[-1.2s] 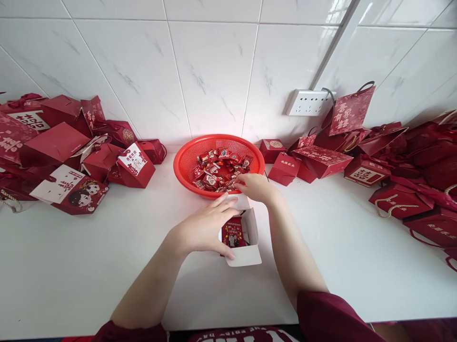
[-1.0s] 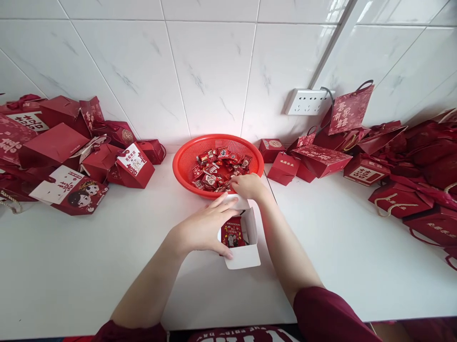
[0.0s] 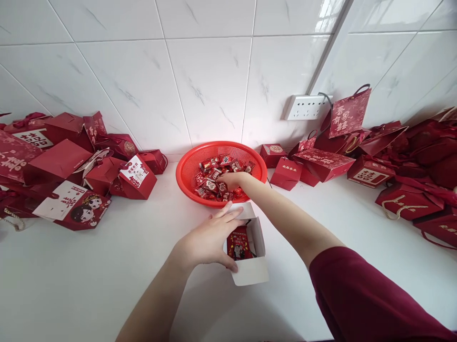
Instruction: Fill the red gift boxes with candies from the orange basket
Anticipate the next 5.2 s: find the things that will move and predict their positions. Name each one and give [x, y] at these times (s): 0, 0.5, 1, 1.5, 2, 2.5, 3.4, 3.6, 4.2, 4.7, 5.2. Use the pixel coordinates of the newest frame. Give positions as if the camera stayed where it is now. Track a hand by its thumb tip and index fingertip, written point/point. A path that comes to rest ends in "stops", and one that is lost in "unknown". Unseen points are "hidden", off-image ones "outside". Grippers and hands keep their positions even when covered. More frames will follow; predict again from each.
left hand: [242, 276]/[250, 223] [240, 275]/[250, 223] [239, 273]/[250, 223] [240, 271]/[250, 225] [232, 260]/[240, 223] [227, 248]/[239, 226] [195, 194]/[187, 175] [194, 194]/[202, 186] [195, 196]/[193, 181] [192, 196]/[180, 181] [190, 196]/[177, 182]
right hand: [230, 191]/[214, 183] [227, 190]/[215, 175] [227, 167]/[225, 162] [230, 188]/[219, 180] [231, 183]/[227, 177] [235, 181]/[233, 182] [202, 184]/[199, 184] [221, 186]/[218, 186] [232, 189]/[234, 194] [223, 185]/[223, 189] [205, 201]/[203, 197]

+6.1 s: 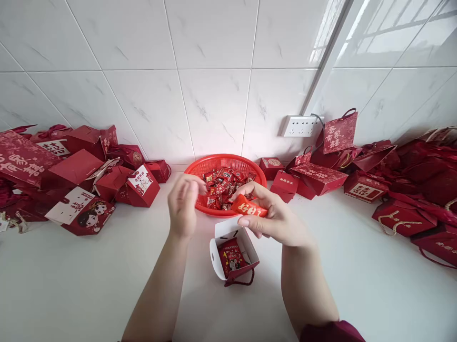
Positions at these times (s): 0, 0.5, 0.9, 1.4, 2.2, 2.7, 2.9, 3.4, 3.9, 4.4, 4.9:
red gift box with cord handle: [233, 255] [233, 255] [233, 255] [233, 255] [233, 255] [233, 255] [233, 255] [233, 255] [240, 256] [239, 260] [237, 264]
orange-wrapped candy: [248, 207] [237, 204] [232, 192] [234, 197] [228, 191] [231, 195] [236, 200] hidden hidden hidden hidden
left hand: [193, 184]/[203, 189] [229, 209]/[223, 228] [224, 196]/[225, 217] [229, 195]/[226, 209] [226, 194]/[227, 199] [226, 196]/[223, 208] [231, 203]/[225, 212] [220, 217]/[217, 219] [234, 278]/[233, 247] [224, 256]/[232, 242] [223, 266]/[222, 272]
right hand: [238, 221]/[237, 201] [235, 222]/[233, 209] [234, 202]/[230, 189] [233, 205]/[230, 197] [231, 194]/[235, 195] [237, 189]/[235, 196] [240, 193]/[241, 198] [249, 215]/[247, 214] [256, 237]/[248, 229] [249, 247]/[248, 228] [249, 239]/[245, 234]

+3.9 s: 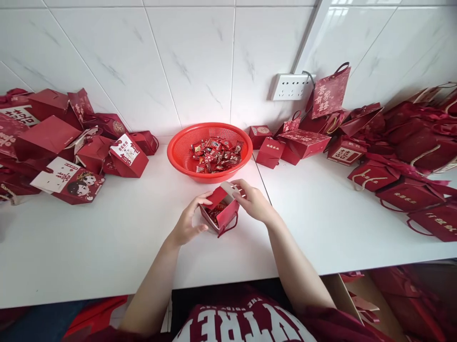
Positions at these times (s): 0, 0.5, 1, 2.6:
left hand: [211, 223]/[213, 203] [204, 210]/[213, 200] [204, 218]/[203, 223] unknown
right hand: [233, 193]/[228, 188] [227, 202]/[227, 187] [228, 197]/[226, 194] [224, 202]/[223, 188]

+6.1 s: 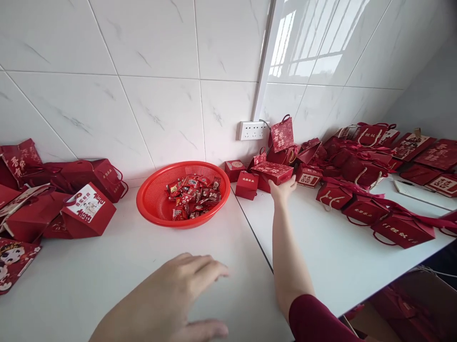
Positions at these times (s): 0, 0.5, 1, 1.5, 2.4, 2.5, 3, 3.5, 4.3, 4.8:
red floral-print gift box: [272, 175] [274, 170] hidden hidden [187, 258] [186, 258] [187, 257] [193, 289] [206, 280] [208, 280]
left hand: [221, 336]/[227, 285] [230, 313]/[231, 283] [229, 320]/[231, 292] [197, 247]/[200, 206] [197, 225]/[180, 246] [195, 221]/[177, 245] [191, 220]/[192, 235] [196, 248]/[193, 240] [202, 258]/[206, 235] [200, 265]/[212, 237]
right hand: [270, 179]/[297, 169] [271, 192]/[268, 173] unknown

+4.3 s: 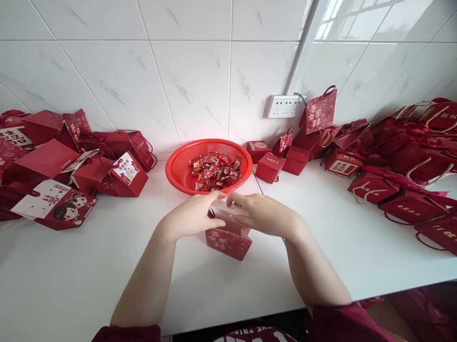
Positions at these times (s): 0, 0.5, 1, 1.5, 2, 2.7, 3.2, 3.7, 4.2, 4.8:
red floral-print gift box: [229, 234] [230, 235] [231, 219] [230, 223] [220, 222] [221, 223] [223, 223] [224, 225] [229, 225] [228, 229]
red-wrapped candy: hidden hidden hidden hidden hidden [225, 176] [223, 195] hidden hidden hidden
left hand: [223, 220]/[226, 202] [220, 226]/[232, 204] [221, 220]/[228, 219] [221, 221]/[237, 213] [208, 218]/[224, 207] [211, 220]/[225, 213] [216, 218]/[228, 214] [217, 227]/[226, 227] [231, 231]/[245, 229] [224, 222]/[233, 226]
right hand: [235, 216]/[231, 211] [232, 209]/[238, 218] [230, 200]/[234, 205] [240, 183]/[237, 188] [231, 188]/[230, 181] [230, 179]/[217, 173] [226, 200]/[215, 198] [234, 168]/[234, 169] [229, 193]/[221, 188] [229, 184]/[227, 184]

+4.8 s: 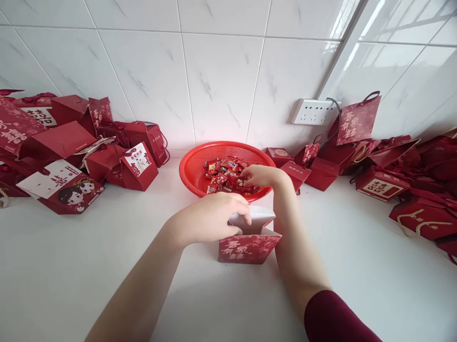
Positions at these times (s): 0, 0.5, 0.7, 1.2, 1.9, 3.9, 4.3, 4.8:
red floral-print gift box: [248, 239] [244, 238] [244, 238] [244, 238] [241, 258] [229, 242] [222, 229] [223, 224]
red-wrapped candy: [241, 181] [236, 166] [239, 162] [234, 161] [251, 156] hidden hidden hidden
left hand: [240, 229]/[252, 237] [230, 171]/[224, 169] [239, 165]/[229, 172] [234, 175]/[234, 170] [223, 264]/[223, 254] [227, 229]/[223, 244] [225, 208]/[223, 215] [210, 193]/[219, 203]
right hand: [245, 186]/[243, 186] [244, 171]/[233, 161] [250, 165]/[246, 154] [248, 174]/[238, 168] [253, 163]/[250, 158] [231, 200]/[230, 201] [229, 199]/[225, 203] [239, 192]/[228, 189]

